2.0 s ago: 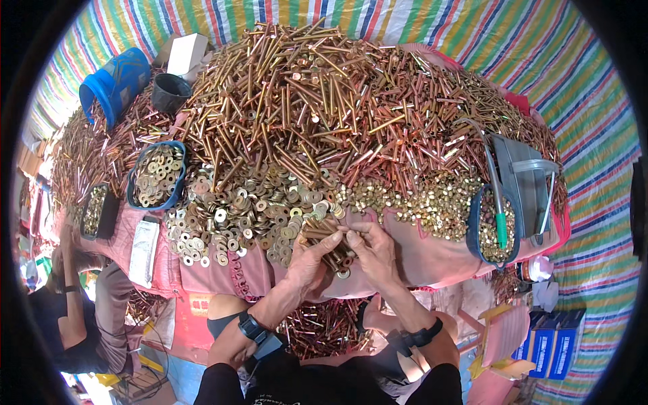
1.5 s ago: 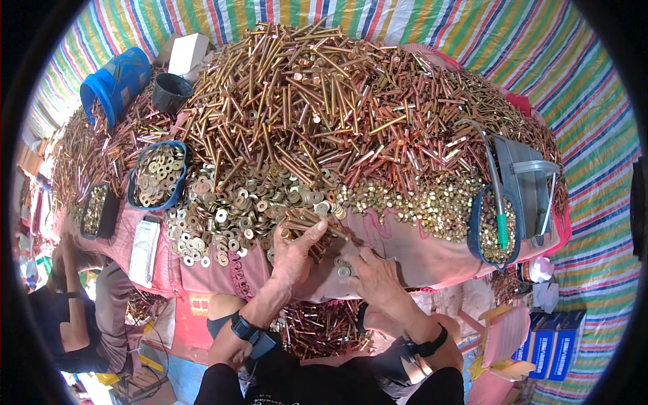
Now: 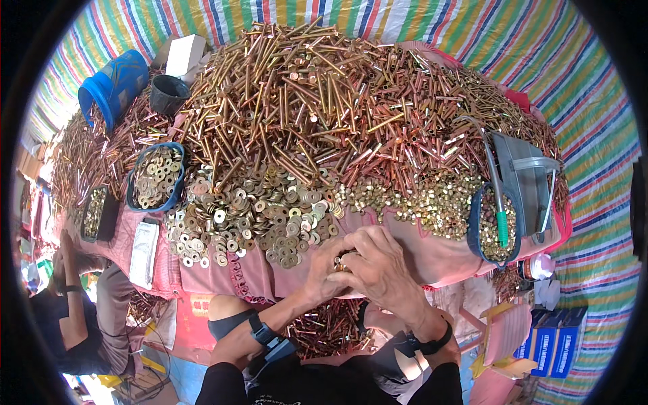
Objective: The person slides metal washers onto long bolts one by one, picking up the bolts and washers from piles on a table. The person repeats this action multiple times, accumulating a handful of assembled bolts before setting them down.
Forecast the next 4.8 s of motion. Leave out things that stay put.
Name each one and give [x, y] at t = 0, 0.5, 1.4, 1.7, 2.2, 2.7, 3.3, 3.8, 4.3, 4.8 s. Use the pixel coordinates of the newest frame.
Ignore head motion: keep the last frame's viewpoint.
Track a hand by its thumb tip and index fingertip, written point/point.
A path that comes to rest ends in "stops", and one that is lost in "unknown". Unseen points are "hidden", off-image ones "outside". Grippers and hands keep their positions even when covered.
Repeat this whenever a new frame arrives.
bundle of long bolts: [342, 263] [347, 266] [311, 239] [301, 238] [329, 258] [327, 262] [330, 260] [331, 262] [336, 266] [309, 253]
handful of copper-colored sleeves: hidden hidden hidden hidden hidden hidden hidden [386, 206] [382, 242] [375, 245]
left hand: [364, 274]/[356, 244] [365, 277]/[358, 248] [319, 225]/[320, 221] [321, 232]/[312, 227] [344, 262]/[343, 253] [342, 263]/[341, 257] [342, 263]/[339, 257] [339, 266]/[341, 258] [339, 272]/[345, 261] [329, 247]/[319, 248]
right hand: [337, 278]/[349, 264] [347, 281]/[360, 270] [347, 241]/[347, 234] [350, 258]/[350, 246] [358, 251]/[362, 242] [353, 244]/[354, 243] [403, 197]/[402, 183] [399, 198]/[398, 196] [367, 243]/[375, 231] [362, 249]/[369, 231]

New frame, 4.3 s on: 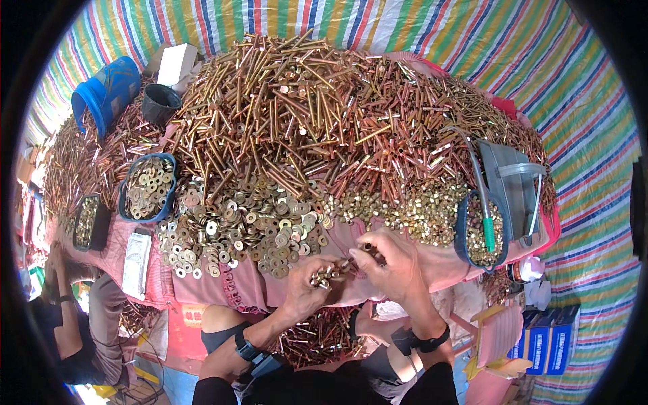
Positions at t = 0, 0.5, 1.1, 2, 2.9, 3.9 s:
bundle of long bolts: [326, 275] [299, 263] [305, 265] [312, 264] stops
handful of copper-colored sleeves: [371, 251] [364, 254] [327, 257] hidden hidden hidden
small handful of brass nuts: hidden hidden hidden [373, 231] [345, 261] [345, 263]
left hand: [330, 281]/[335, 271] [320, 257]/[310, 258] [324, 266]/[318, 260] [330, 265]/[324, 256] [333, 268]/[328, 261] [335, 271]/[327, 266]
right hand: [356, 252]/[364, 241] [352, 258]/[358, 241] [330, 270]/[324, 247] [365, 231]/[368, 227] [343, 263]/[337, 250] [334, 266]/[337, 255]

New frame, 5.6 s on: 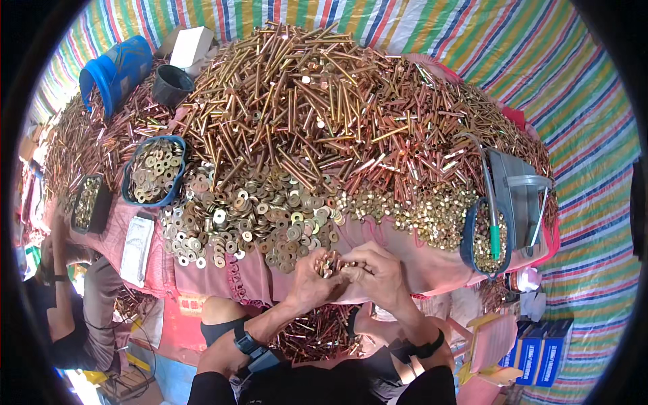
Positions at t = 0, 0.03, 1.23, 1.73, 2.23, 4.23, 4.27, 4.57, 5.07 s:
bundle of long bolts: [327, 265] [326, 266] [318, 256] [323, 257] [328, 255] stops
green-handled metal hand rake: [491, 195] [491, 195] [489, 188] [483, 151] [413, 148] [401, 181] [402, 186] [400, 193] [434, 190]
left hand: [346, 274]/[338, 267] [346, 274]/[338, 266] [337, 251]/[331, 245] [339, 254]/[333, 245] [346, 257]/[342, 250] stops
right hand: [340, 273]/[351, 263] [339, 273]/[351, 262] [485, 226]/[499, 217] [480, 192]/[488, 178] [406, 177]/[419, 144] [393, 210]/[411, 172] [391, 217]/[409, 178] [390, 226]/[409, 187] [427, 236]/[444, 195]

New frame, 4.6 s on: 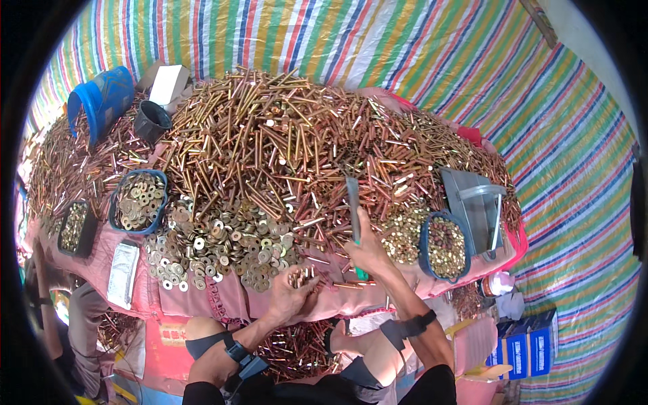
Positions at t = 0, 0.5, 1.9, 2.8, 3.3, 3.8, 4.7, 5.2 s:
bundle of long bolts: [302, 278] [299, 276] [290, 281] [283, 290] stops
green-handled metal hand rake: [354, 216] [382, 209] [445, 215] stops
left hand: [316, 280]/[313, 273] [316, 278]/[312, 270] [306, 281]/[303, 275] [301, 291]/[297, 283] [302, 292]/[296, 285] [304, 293]/[297, 285] [301, 296]/[293, 286] [297, 300]/[298, 288]
right hand: [349, 245]/[364, 211] [382, 250]/[394, 214] [414, 284]/[416, 284] [318, 274]/[321, 275] [307, 276]/[309, 278] [337, 251]/[316, 248] [312, 263]/[306, 248] [305, 275]/[304, 269]

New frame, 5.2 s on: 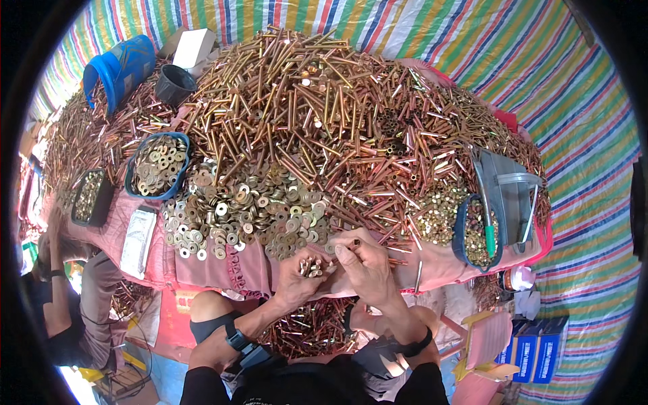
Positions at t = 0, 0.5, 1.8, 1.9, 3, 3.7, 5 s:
large handful of brass nuts: hidden hidden hidden hidden [445, 203] [436, 199] [330, 229]
right hand: [337, 250]/[336, 242] [337, 255]/[341, 234] [384, 244]/[386, 231] [386, 245]/[388, 231] [427, 233]/[442, 214] [425, 201]/[435, 192] [324, 239]/[327, 225]

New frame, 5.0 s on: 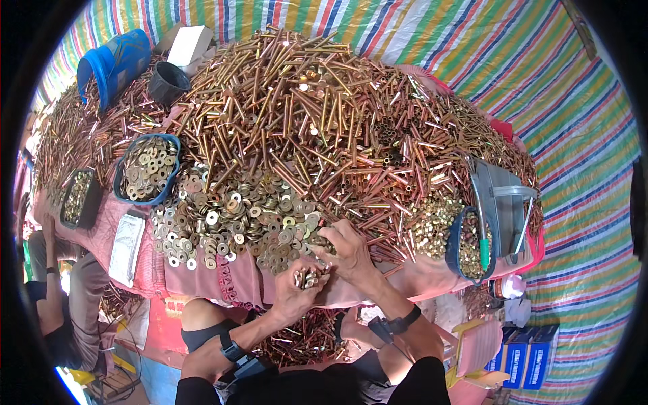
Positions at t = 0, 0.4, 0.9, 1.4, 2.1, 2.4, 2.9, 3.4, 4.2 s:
right hand: [317, 250]/[320, 236] [340, 233]/[334, 221] [339, 241]/[342, 227] [349, 242]/[346, 231] [343, 261]/[336, 250] [341, 266]/[333, 247] [334, 271]/[331, 263] [336, 275]/[336, 272] [335, 274]/[338, 266]

